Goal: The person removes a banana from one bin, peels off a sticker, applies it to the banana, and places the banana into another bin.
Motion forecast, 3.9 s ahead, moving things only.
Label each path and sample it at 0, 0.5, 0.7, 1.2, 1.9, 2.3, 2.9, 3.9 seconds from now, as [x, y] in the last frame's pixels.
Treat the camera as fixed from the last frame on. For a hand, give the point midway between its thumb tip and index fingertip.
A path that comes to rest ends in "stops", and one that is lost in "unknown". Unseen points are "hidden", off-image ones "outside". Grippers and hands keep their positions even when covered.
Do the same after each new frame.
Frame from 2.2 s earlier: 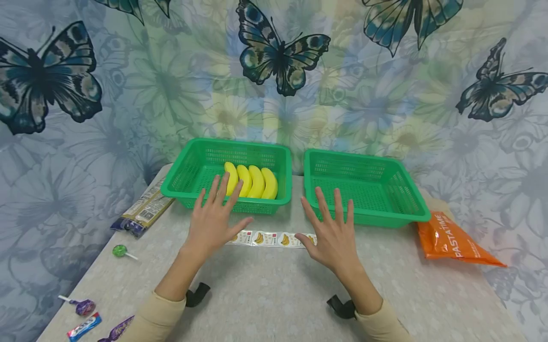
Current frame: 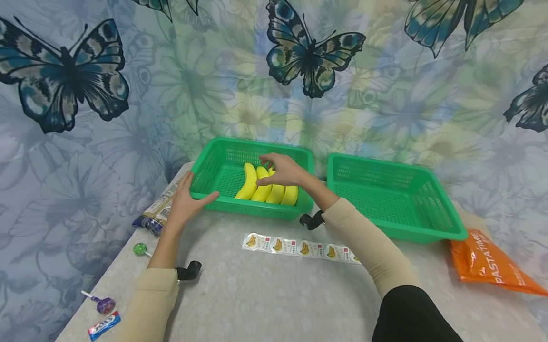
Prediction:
yellow banana: [250, 181] [250, 181] [250, 181] [250, 181] [247, 183] [247, 182] [257, 172] [297, 191]
right hand: [250, 170] [244, 161] [244, 161] [242, 169] [237, 179] [238, 177] [252, 167] [287, 177]

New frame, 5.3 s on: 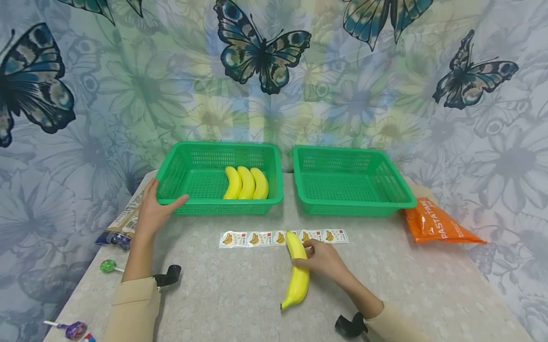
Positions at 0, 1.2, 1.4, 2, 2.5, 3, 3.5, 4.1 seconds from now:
yellow banana: [299, 271] [302, 282] stops
right hand: [290, 254] [293, 263] stops

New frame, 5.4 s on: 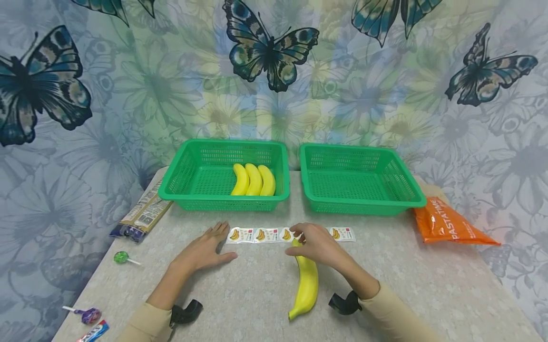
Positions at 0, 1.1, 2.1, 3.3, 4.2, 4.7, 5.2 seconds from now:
white sticker with banana picture: [241, 235] [241, 235] [240, 236] [245, 234] [258, 230] [264, 228] [266, 233]
right hand: [281, 241] [230, 232] [229, 230] [237, 228] [251, 222] [256, 219] [262, 224]

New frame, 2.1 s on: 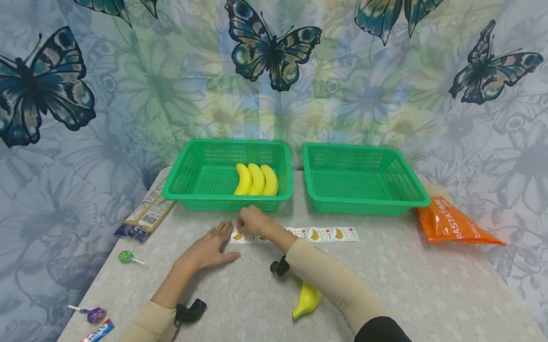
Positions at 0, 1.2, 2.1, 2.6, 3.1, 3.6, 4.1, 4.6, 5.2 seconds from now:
white sticker with banana picture: [243, 236] [248, 234] [260, 229] [266, 228] [269, 233] [281, 243] [304, 258] [309, 264] [310, 264]
right hand: [232, 230] [240, 228] [254, 222] [259, 218] [265, 224] [276, 234] [300, 249] [306, 256] [306, 257]

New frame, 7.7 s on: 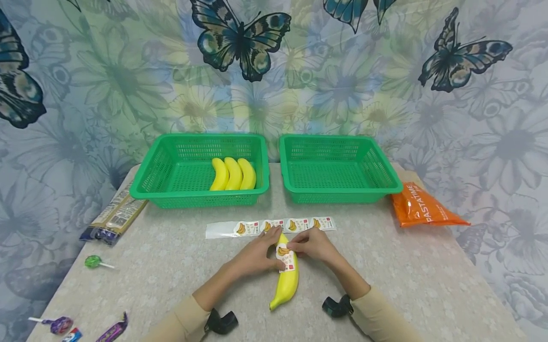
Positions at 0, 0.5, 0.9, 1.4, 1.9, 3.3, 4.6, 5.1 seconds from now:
yellow banana: [289, 271] [288, 271] [288, 270] [288, 271] [287, 270] [288, 271] [295, 268] [324, 250]
white sticker with banana picture: [286, 257] [285, 259] [286, 259] [286, 259] [286, 257] [286, 259] [292, 256] [319, 240]
left hand: [278, 246] [276, 240] [276, 238] [270, 239] [267, 243] [290, 182] [292, 172] unknown
right hand: [281, 246] [281, 246] [281, 246] [281, 249] [278, 252] [282, 255] [287, 252] [314, 236]

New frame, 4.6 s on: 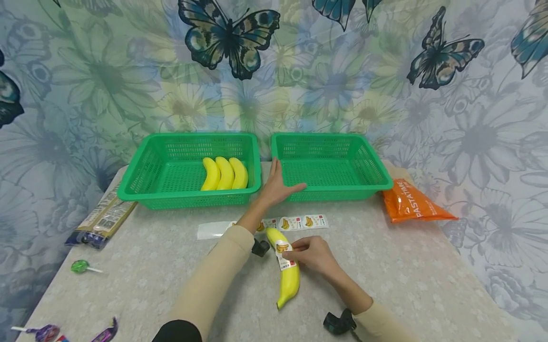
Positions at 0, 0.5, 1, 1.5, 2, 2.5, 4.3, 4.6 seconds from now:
yellow banana: [289, 266] [316, 248] [340, 207] [350, 172] [351, 155] [349, 165] [349, 172] [348, 171]
white sticker with banana picture: [285, 255] [312, 238] [335, 199] [345, 164] [346, 148] [345, 160] [347, 169] [347, 169]
right hand: [280, 250] [307, 234] [327, 195] [338, 161] [340, 147] [339, 160] [346, 165] [341, 163]

